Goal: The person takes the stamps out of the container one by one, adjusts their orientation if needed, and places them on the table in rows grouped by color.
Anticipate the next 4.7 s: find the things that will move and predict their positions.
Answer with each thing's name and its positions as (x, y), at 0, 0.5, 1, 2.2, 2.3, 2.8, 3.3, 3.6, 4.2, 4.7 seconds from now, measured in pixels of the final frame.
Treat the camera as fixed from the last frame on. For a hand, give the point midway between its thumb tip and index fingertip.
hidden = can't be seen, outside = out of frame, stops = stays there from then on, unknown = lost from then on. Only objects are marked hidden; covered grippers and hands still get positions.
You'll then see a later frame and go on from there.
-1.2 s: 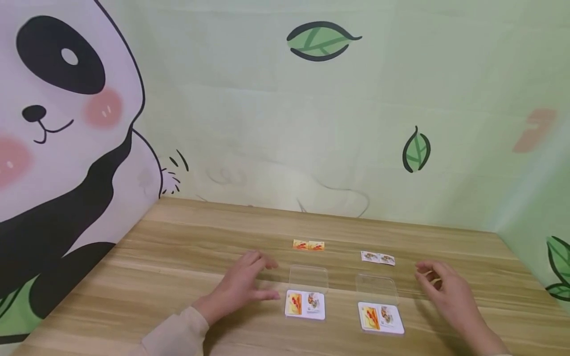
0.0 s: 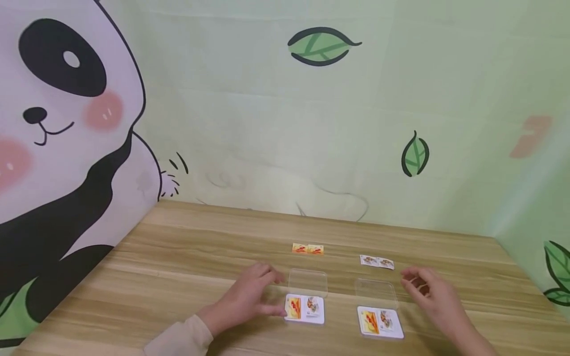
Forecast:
right hand: (389, 269) (379, 272) (365, 279) (327, 283) (325, 283) (316, 287) (310, 291) stops

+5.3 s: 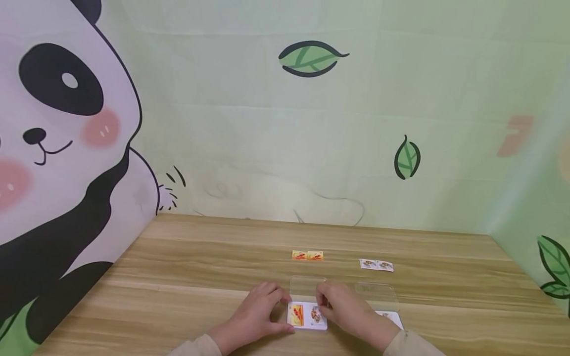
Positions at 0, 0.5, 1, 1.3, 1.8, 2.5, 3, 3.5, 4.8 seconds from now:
white stamp with brown picture: (316, 314) (318, 314) (321, 304) (324, 292) (326, 272) (330, 256) (336, 251) (348, 249) (383, 255)
right hand: (314, 297) (315, 296) (320, 288) (323, 278) (327, 262) (330, 249) (336, 244) (347, 244) (380, 250)

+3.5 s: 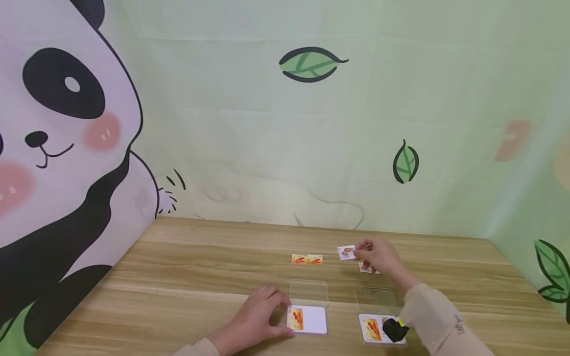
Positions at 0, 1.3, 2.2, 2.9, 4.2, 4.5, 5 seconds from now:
white stamp with brown picture: (347, 252) (382, 259) (398, 265) (402, 269) stops
right hand: (346, 247) (379, 254) (395, 259) (399, 264) (399, 263) (400, 254) (396, 237)

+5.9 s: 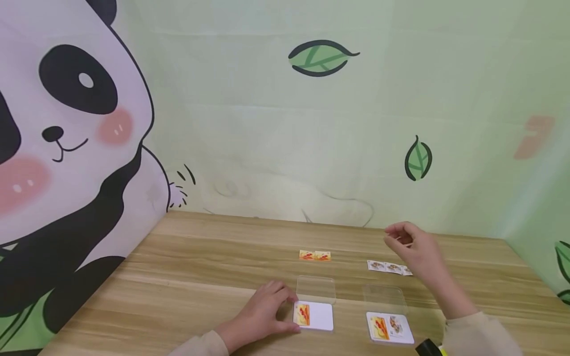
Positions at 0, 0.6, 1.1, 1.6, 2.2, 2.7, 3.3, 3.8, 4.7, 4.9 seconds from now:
right hand: (374, 229) (341, 244) (321, 260) (310, 277) (304, 288) (302, 297) stops

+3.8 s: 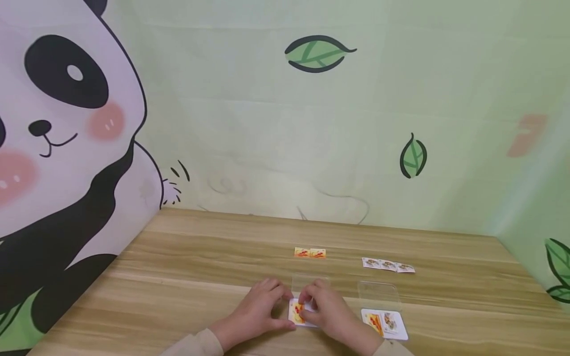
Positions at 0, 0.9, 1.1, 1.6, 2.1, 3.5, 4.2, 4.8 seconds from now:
yellow stamp with red picture: (298, 312) (299, 314) (299, 315) (299, 316) (299, 316) (301, 318) (313, 297) (319, 272)
right hand: (297, 299) (299, 295) (299, 295) (298, 297) (297, 295) (299, 295) (310, 278) (318, 257)

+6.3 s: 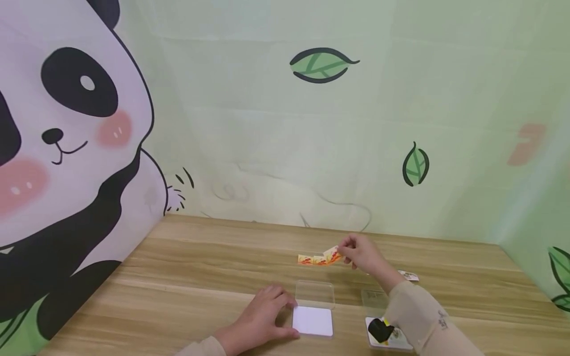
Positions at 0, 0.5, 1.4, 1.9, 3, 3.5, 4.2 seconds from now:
right hand: (332, 244) (335, 244) (337, 250) stops

